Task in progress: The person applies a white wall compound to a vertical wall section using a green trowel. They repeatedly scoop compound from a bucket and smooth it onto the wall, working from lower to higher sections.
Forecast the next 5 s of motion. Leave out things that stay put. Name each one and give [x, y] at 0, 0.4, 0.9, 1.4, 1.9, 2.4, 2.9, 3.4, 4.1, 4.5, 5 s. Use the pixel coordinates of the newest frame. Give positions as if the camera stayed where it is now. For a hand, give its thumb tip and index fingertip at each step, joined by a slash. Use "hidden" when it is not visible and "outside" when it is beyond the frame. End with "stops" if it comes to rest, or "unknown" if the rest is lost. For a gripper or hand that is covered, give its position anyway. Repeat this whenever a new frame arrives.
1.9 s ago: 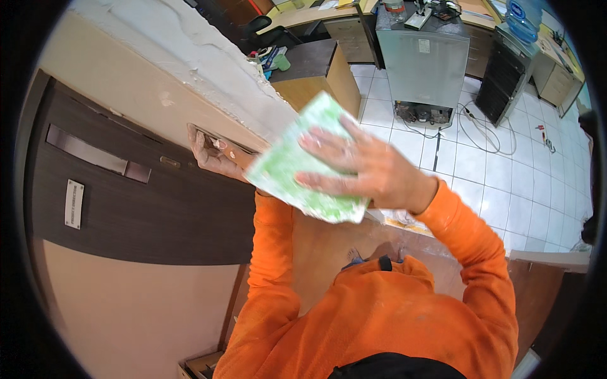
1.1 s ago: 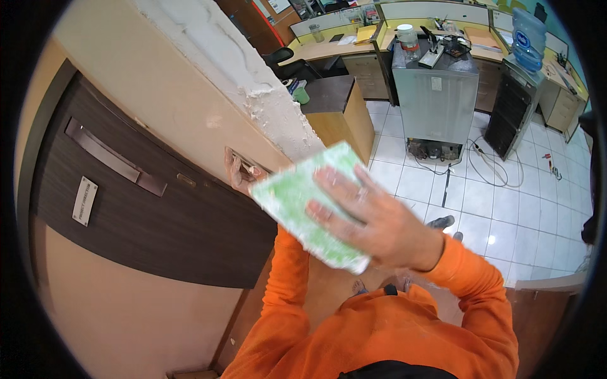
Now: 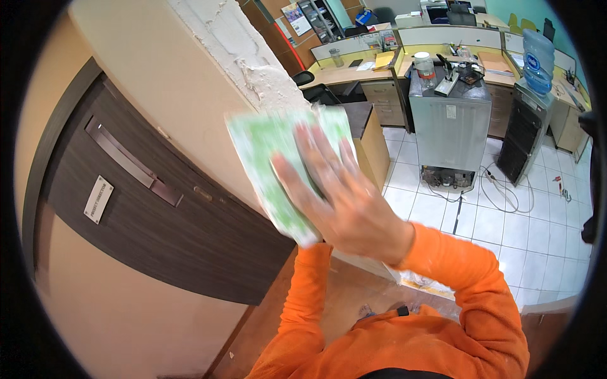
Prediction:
green flat plastic trowel: [289, 171] [267, 50] [388, 175] [310, 159] [247, 58] outside outside [316, 132] [238, 41] hidden outside
left hand: [282, 192]/[269, 180] [278, 192]/[264, 181] [278, 195]/[263, 181] [283, 193]/[272, 182] [284, 198]/[269, 185] [289, 193]/[272, 176] [292, 198]/[278, 178] stops
right hand: [310, 201]/[282, 155] [312, 100]/[252, 44] [408, 202]/[376, 167] [328, 188]/[281, 159] [306, 100]/[228, 61] outside outside [356, 168]/[290, 152] [274, 73]/[191, 14] unknown

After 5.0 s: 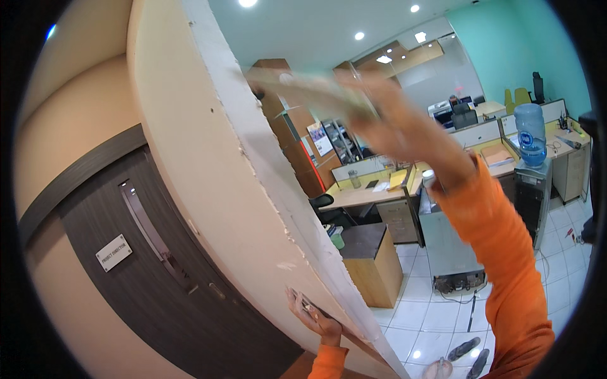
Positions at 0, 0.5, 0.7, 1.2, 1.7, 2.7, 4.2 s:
green flat plastic trowel: [308, 92] [227, 1] [213, 17] [284, 117] [199, 4] [219, 59] outside
right hand: [336, 127]/[301, 98] [252, 17]/[222, 2] [247, 43]/[204, 14] [318, 122]/[264, 95] [225, 8]/[196, 8] [257, 58]/[203, 47] [225, 11]/outside

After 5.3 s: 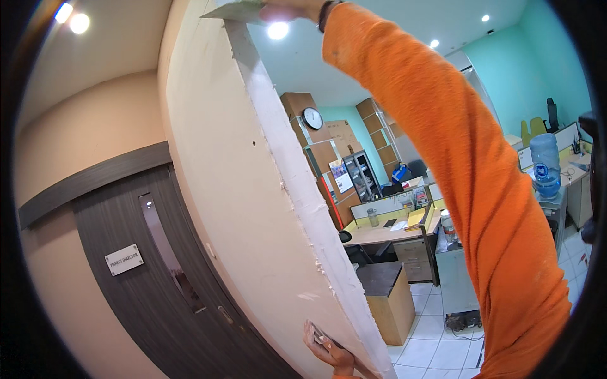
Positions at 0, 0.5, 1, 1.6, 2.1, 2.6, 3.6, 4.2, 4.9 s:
green flat plastic trowel: [239, 11] [286, 115] [222, 29] [237, 12] [297, 165] [258, 96] [239, 12] [265, 105] [278, 117]
right hand: [260, 20]/[247, 20] [326, 108]/[282, 100] [254, 44]/[220, 25] [239, 11]/[233, 4] [345, 168]/[291, 156] [299, 120]/[247, 87] [238, 16]/[227, 6] [314, 116]/[264, 102] [323, 139]/[275, 104]

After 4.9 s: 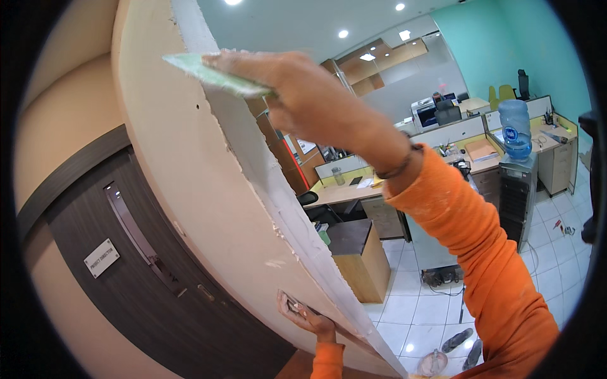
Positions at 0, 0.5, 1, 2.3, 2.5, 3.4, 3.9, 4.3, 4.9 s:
green flat plastic trowel: [218, 75] outside outside [241, 27] [198, 49] [253, 108] [335, 195] [304, 247] [295, 201]
right hand: [269, 94]/[214, 61] outside outside [285, 59]/[240, 29] [237, 64]/[187, 35] [299, 117]/[247, 103] [368, 215]/[321, 183] [327, 265]/[287, 232] [316, 213]/[270, 191]

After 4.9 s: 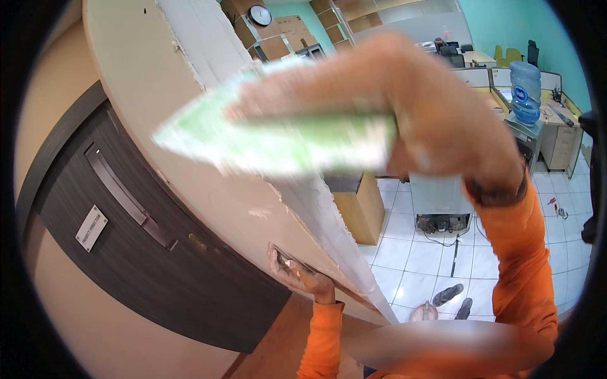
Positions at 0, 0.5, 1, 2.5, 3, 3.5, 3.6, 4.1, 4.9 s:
green flat plastic trowel: [280, 121] [345, 103] [325, 207] [254, 75] [364, 272] [322, 224] [350, 262] [309, 203] [422, 256]
left hand: [288, 265]/[272, 249] [286, 263]/[272, 246] [291, 262]/[270, 248] [285, 263]/[269, 246] [295, 271]/[275, 253] [293, 268]/[272, 246] [319, 284]/[282, 255] [282, 264]/[267, 247] [285, 257]/[272, 239]
right hand: [315, 140]/[239, 107] [401, 159]/[346, 93] [352, 246]/[311, 197] [379, 123]/[317, 91] [389, 295]/[353, 289] [348, 253]/[320, 240] [364, 289]/[336, 282] [350, 211]/[317, 184] [436, 274]/[433, 268]

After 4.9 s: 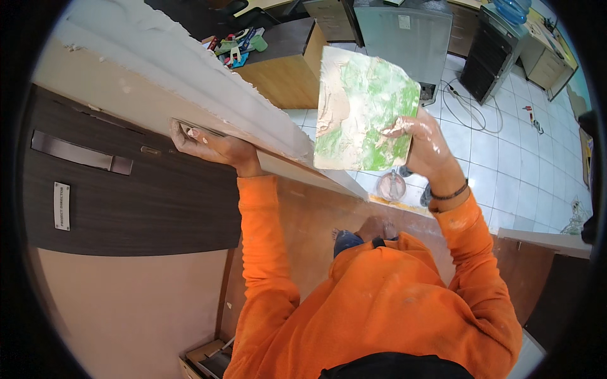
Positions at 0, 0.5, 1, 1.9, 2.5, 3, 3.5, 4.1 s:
green flat plastic trowel: [365, 111] [362, 155] [264, 155] [297, 149] [299, 127] [383, 169] [362, 193] [364, 176]
left hand: [189, 132]/[179, 117] [211, 133]/[178, 109] [222, 142]/[206, 113] [209, 135]/[187, 112] [249, 133]/[271, 123] [225, 130]/[201, 101] [292, 144]/[235, 116] [306, 129]/[270, 95]
right hand: [387, 136]/[381, 127] [354, 190]/[360, 158] [264, 182]/[271, 149] [313, 171]/[280, 161] [322, 147]/[278, 149] [386, 190]/[388, 170] [355, 210]/[365, 196] [338, 189]/[373, 170]

